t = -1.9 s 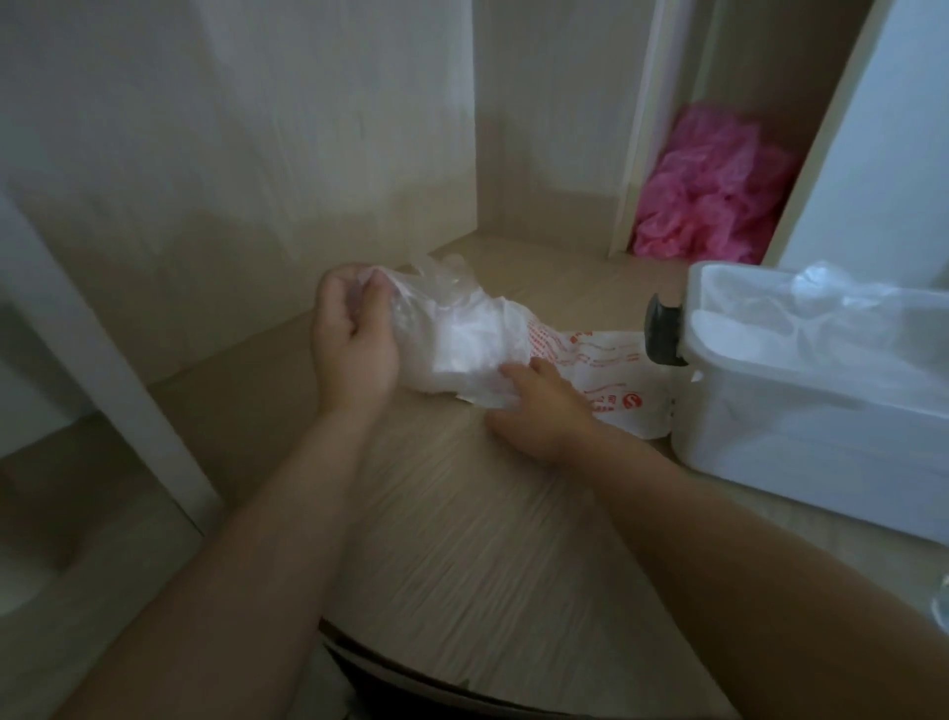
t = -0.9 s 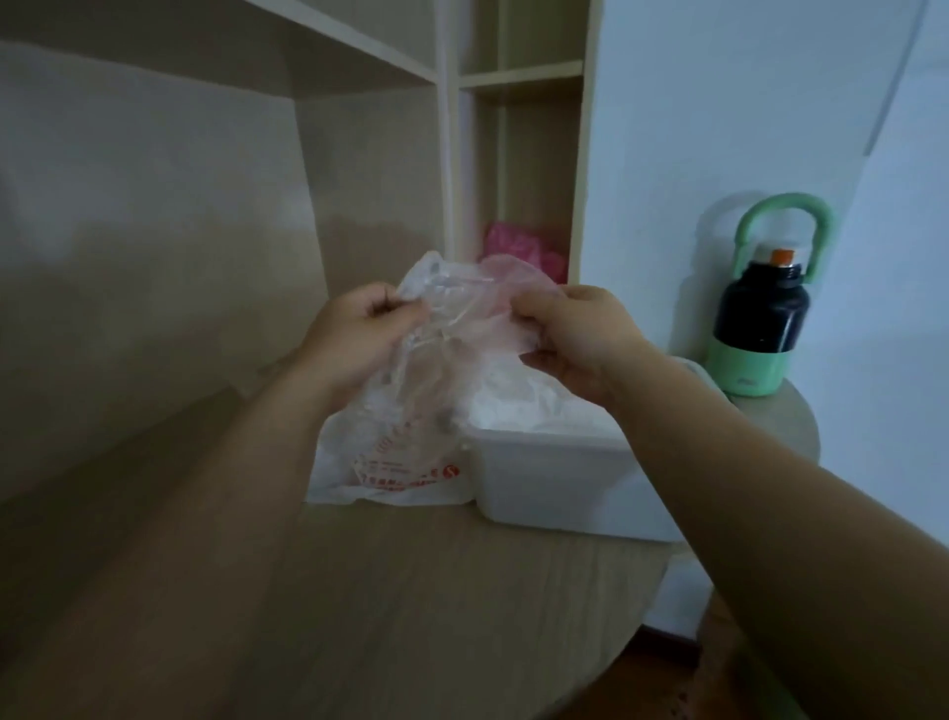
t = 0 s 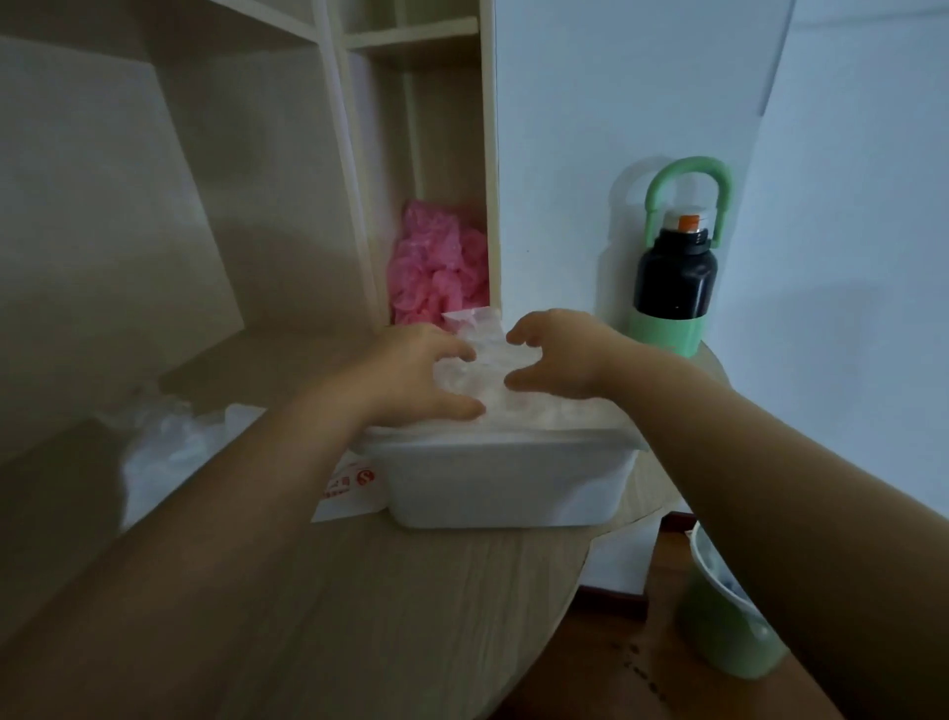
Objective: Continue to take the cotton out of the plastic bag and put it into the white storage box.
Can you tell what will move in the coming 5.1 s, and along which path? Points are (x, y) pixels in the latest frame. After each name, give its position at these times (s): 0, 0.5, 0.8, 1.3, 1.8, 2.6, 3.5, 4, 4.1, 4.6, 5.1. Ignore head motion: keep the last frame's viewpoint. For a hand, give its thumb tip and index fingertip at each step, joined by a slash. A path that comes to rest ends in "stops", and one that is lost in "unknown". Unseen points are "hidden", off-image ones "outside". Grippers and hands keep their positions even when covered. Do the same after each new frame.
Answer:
clear plastic glove: hidden hidden hidden hidden (179, 470) (145, 472) (207, 419) (345, 404) (345, 381) (352, 357) (394, 328)
left hand: (485, 404)/(479, 353) (470, 379)/(479, 359) (259, 365)/(269, 355) (219, 510)/(217, 485) (198, 499)/(206, 501) (86, 484)/(89, 477) (171, 317)/(259, 328) (370, 370)/(396, 337) (374, 365)/(388, 332) (365, 346)/(403, 312) (357, 305)/(391, 288)
right hand: (500, 377)/(503, 328) (512, 386)/(517, 358) (309, 353)/(307, 327) (256, 484)/(250, 438) (250, 495)/(251, 441) (211, 533)/(226, 484) (200, 364)/(177, 340) (343, 321)/(356, 311) (368, 301)/(379, 302) (394, 284)/(390, 301) (431, 251)/(451, 293)

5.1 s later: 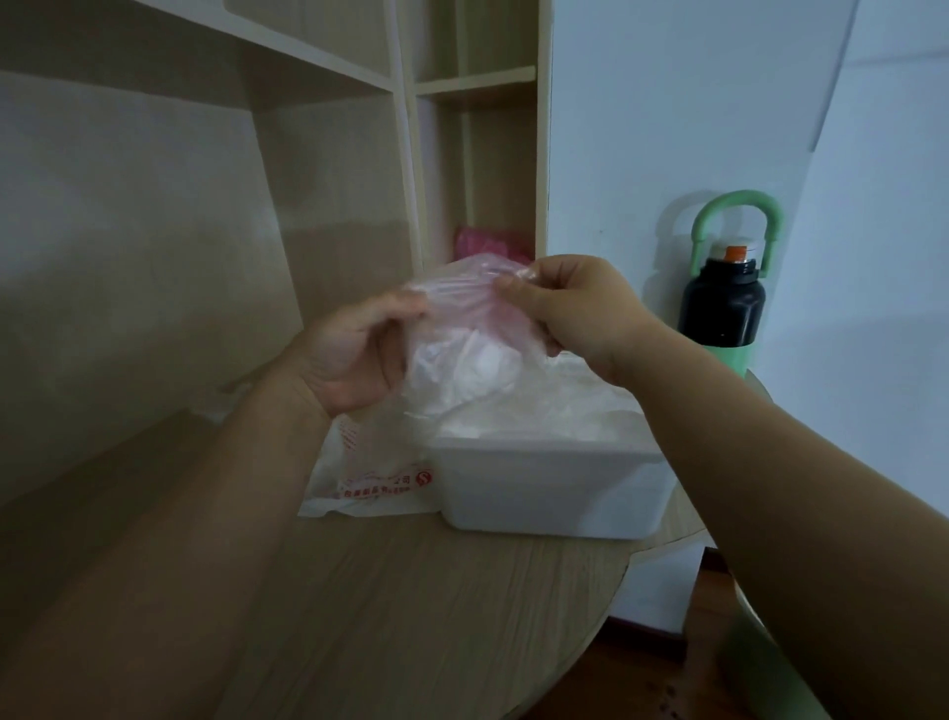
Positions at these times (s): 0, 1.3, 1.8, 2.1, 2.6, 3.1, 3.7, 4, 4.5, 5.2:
clear plastic glove: (463, 341) (557, 389) (532, 409) (543, 415) (538, 401) stops
clear plastic glove: hidden hidden hidden hidden hidden hidden hidden (289, 447) (270, 452) (306, 419)
left hand: (440, 320)/(463, 307) (533, 409)/(526, 400) (552, 371)/(535, 385) (520, 448)/(539, 416) (523, 396)/(523, 391) (293, 417)/(296, 397) (297, 489)/(299, 472) (276, 488)/(282, 487) (215, 469)/(216, 462) (250, 373)/(246, 347)
right hand: (495, 276)/(510, 313) (609, 359)/(604, 363) (539, 430)/(554, 389) (556, 449)/(554, 396) (536, 391)/(542, 361) (332, 403)/(317, 389) (314, 486)/(324, 435) (323, 488)/(326, 446) (307, 505)/(308, 474) (259, 384)/(270, 391)

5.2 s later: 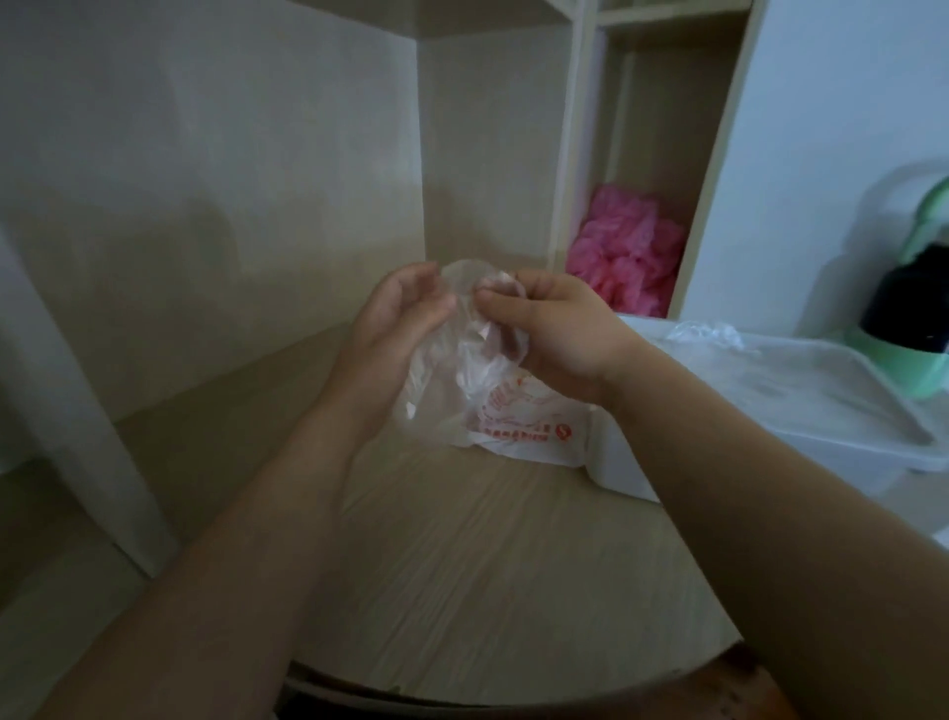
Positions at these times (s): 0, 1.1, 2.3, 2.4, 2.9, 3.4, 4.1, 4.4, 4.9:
clear plastic glove: (460, 353) (716, 361) (734, 375) stops
clear plastic glove: hidden hidden hidden hidden hidden (419, 376) (387, 344) (445, 328) (518, 355)
left hand: (459, 294)/(451, 269) (729, 367)/(728, 363) (470, 352)/(462, 326) (464, 388)/(448, 353) (434, 418)/(430, 402) (428, 410)/(433, 399) (351, 303)/(354, 297) (433, 306)/(426, 279) (429, 404)/(449, 368)
right hand: (464, 305)/(478, 314) (845, 363)/(829, 345) (544, 318)/(521, 293) (515, 344)/(491, 318) (476, 420)/(476, 379) (471, 429)/(465, 375) (417, 338)/(425, 305) (452, 297)/(455, 323) (601, 308)/(587, 259)

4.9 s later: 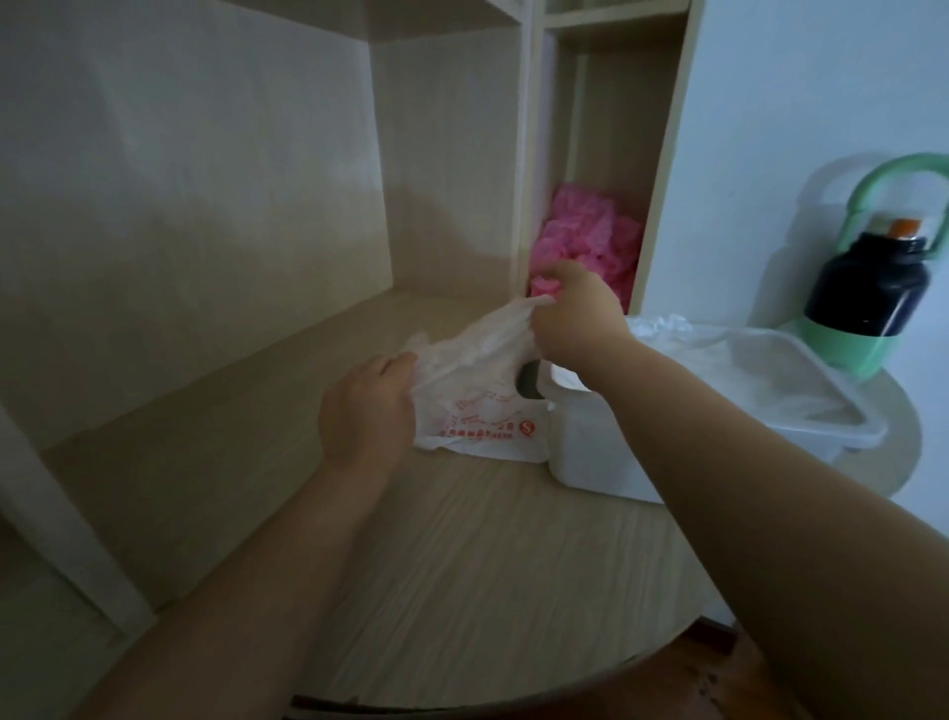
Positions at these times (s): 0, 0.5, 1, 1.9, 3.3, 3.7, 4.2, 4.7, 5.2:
clear plastic glove: (467, 356) (517, 327) (470, 203) (722, 362) (719, 386) hidden hidden hidden hidden
clear plastic glove: hidden hidden (457, 391) (457, 391) (430, 519) (556, 304) (725, 370) (744, 306) (739, 388)
left hand: (386, 409)/(406, 371) (497, 336)/(492, 330) (428, 239)/(439, 252) (665, 345)/(648, 365) (443, 542)/(444, 470) (530, 249)/(524, 271) (676, 359)/(655, 379) (650, 284)/(645, 276) (653, 304)/(592, 336)
right hand: (550, 306)/(536, 258) (557, 303)/(533, 284) (557, 196)/(552, 230) (757, 328)/(758, 275) (535, 338)/(529, 322) (611, 358)/(628, 357) (724, 338)/(699, 339) (762, 262)/(733, 271) (698, 371)/(670, 368)

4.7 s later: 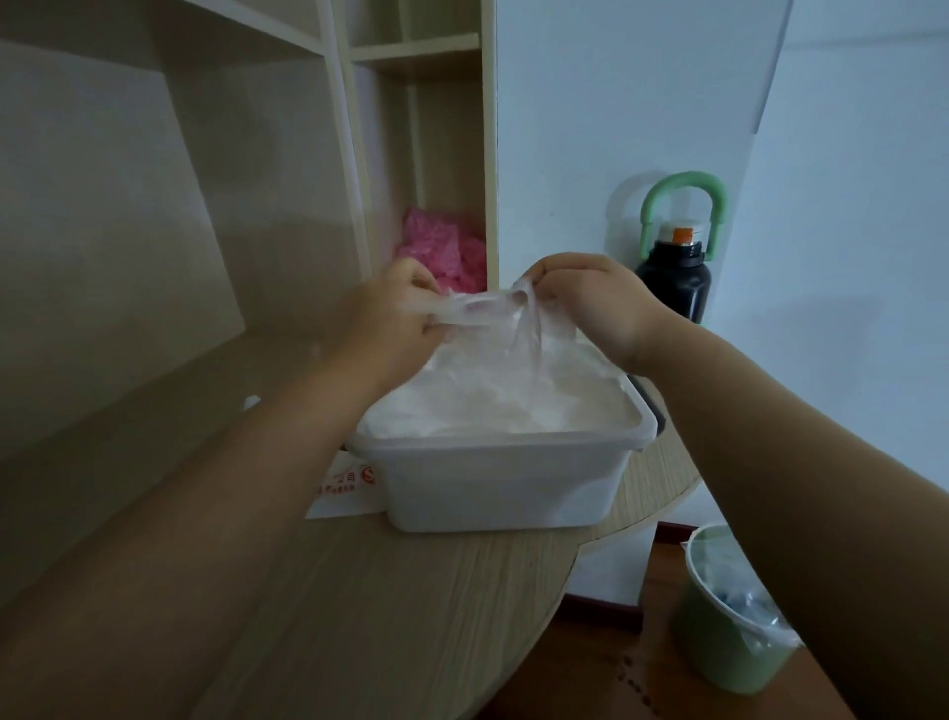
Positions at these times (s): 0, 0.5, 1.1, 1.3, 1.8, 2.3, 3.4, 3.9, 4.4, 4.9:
clear plastic glove: (497, 341) (511, 420) (493, 409) (485, 406) (488, 404) (488, 404) (488, 404) hidden hidden hidden
clear plastic glove: hidden hidden hidden hidden (355, 400) (363, 360) (454, 267) (498, 383) (493, 396) (494, 380)
left hand: (452, 315)/(443, 310) (452, 337)/(409, 373) (441, 438)/(448, 422) (434, 435)/(442, 422) (454, 405)/(452, 352) (391, 265)/(419, 270) (411, 318)/(443, 321) (462, 430)/(479, 398) (465, 435)/(478, 405) (261, 374)/(267, 347)
right hand: (537, 287)/(510, 300) (505, 397)/(490, 394) (503, 408)/(498, 388) (531, 429)/(514, 416) (522, 362)/(504, 363) (389, 302)/(391, 273) (485, 297)/(495, 291) (532, 360)/(523, 294) (521, 433)/(522, 415) (317, 358)/(316, 319)

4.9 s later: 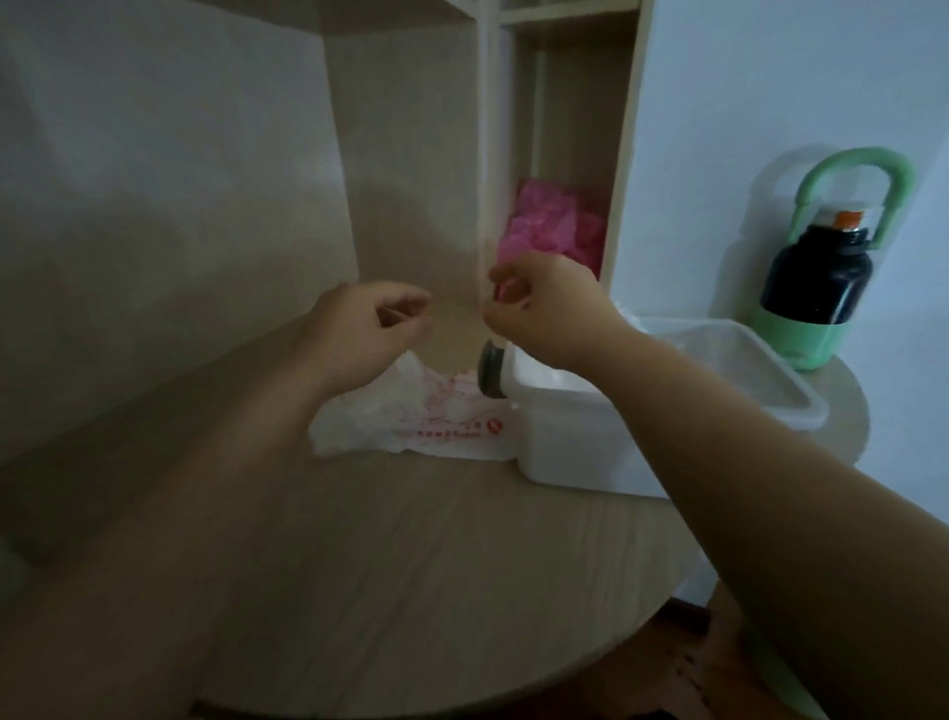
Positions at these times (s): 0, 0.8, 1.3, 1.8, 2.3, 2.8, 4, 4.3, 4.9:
clear plastic glove: hidden (361, 422) (325, 395) (332, 369) (572, 383) (623, 381) (626, 376) (597, 362) (597, 362)
left hand: (431, 316)/(433, 294) (343, 421)/(349, 387) (301, 327)/(282, 294) (291, 250)/(294, 277) (532, 301)/(533, 267) (608, 314)/(599, 263) (591, 410)/(604, 396) (568, 341)/(567, 329) (384, 449)/(358, 382)
right hand: (488, 306)/(483, 270) (374, 438)/(370, 428) (361, 388)/(370, 320) (365, 340)/(364, 340) (613, 220)/(611, 228) (657, 317)/(645, 279) (659, 407)/(643, 389) (602, 344)/(600, 324) (397, 431)/(384, 383)

